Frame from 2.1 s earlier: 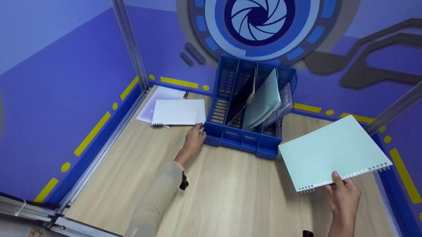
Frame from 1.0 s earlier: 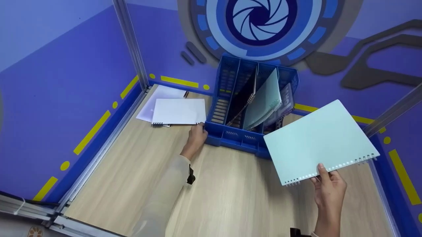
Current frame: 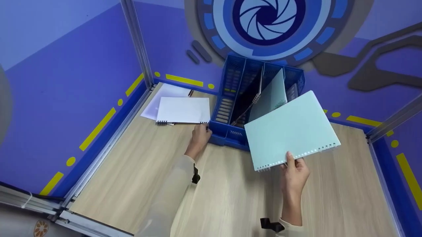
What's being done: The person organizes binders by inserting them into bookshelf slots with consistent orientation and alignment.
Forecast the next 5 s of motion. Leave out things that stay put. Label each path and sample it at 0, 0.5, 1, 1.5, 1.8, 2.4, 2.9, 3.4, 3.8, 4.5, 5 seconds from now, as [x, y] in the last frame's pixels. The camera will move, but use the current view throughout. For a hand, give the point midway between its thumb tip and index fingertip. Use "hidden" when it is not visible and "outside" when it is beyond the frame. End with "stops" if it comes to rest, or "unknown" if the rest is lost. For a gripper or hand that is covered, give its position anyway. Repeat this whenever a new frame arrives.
mint green spiral notebook: [290, 132] [272, 122] [263, 113] [265, 106] [263, 106] [262, 105] [262, 107] [263, 103] [264, 95] [257, 97] [250, 99]
right hand: [289, 156] [274, 147] [265, 136] [266, 127] [262, 127] [260, 127] [261, 130] [263, 128] [263, 124] [251, 122] [243, 121]

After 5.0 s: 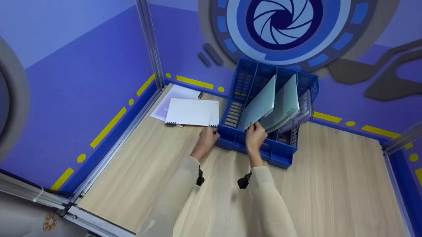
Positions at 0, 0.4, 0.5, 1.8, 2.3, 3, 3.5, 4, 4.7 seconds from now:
right hand: [253, 126] [255, 123] [256, 122] [257, 121] [262, 124] [258, 155] [256, 168] [252, 169] [238, 159]

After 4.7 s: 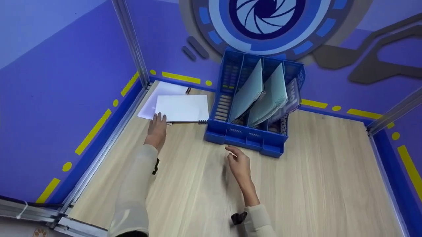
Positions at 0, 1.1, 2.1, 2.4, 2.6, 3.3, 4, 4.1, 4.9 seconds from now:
white notebook with black rings: [182, 109] [182, 109] [177, 112] [176, 114] [176, 115] [181, 121] [190, 128] stops
left hand: [166, 125] [167, 129] [169, 139] [168, 143] [170, 145] [174, 151] [184, 160] stops
right hand: [231, 153] [223, 150] [212, 148] [209, 147] [208, 147] [199, 141] [194, 139] [196, 140] [200, 142]

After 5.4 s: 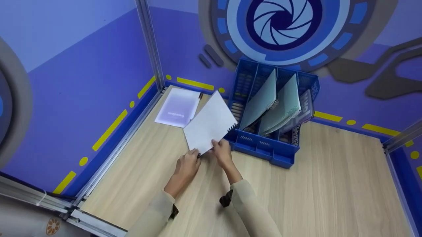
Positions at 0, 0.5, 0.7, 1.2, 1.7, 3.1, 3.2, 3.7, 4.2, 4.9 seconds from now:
white notebook with black rings: [210, 124] [225, 115] [234, 110] [243, 109] [260, 117] [274, 115] [274, 114] [266, 105] [261, 98] [262, 100]
left hand: [201, 158] [205, 148] [206, 146] [211, 140] [222, 133] stops
right hand: [215, 145] [227, 136] [236, 135] [245, 138] [261, 147] [272, 144] [271, 142] [263, 131] [257, 123] [252, 126]

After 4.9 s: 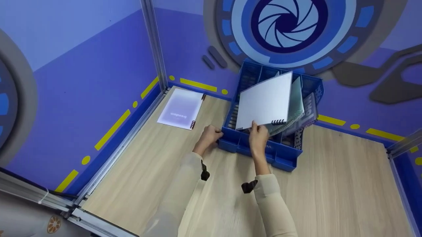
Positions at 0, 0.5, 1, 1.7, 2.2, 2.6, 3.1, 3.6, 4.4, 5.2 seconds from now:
white notebook with black rings: [266, 102] [265, 102] [260, 99] [255, 96] [246, 99] stops
right hand: [255, 128] [258, 127] [255, 124] [250, 118] [241, 119] [243, 119] [244, 115] [242, 111] [243, 124] [244, 157]

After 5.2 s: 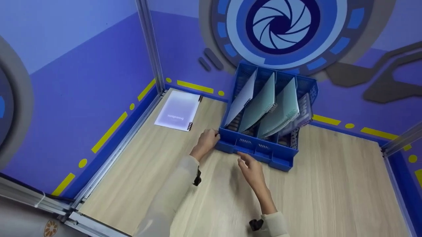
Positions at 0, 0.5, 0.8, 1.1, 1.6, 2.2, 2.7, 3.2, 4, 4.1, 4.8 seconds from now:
lavender gradient notebook: [179, 111] [179, 111] [179, 111] [179, 111] [181, 117] [181, 120] [182, 120] [182, 119] [182, 120] [181, 120] [183, 125]
left hand: [220, 139] [213, 135] [203, 134] [194, 131] [192, 137] [191, 139] [191, 138] [188, 139] [186, 139] [186, 139] [186, 146]
right hand: [240, 158] [245, 169] [247, 171] [250, 173] [250, 176] [250, 176] [251, 178] [250, 177] [244, 174] [242, 173] [215, 155]

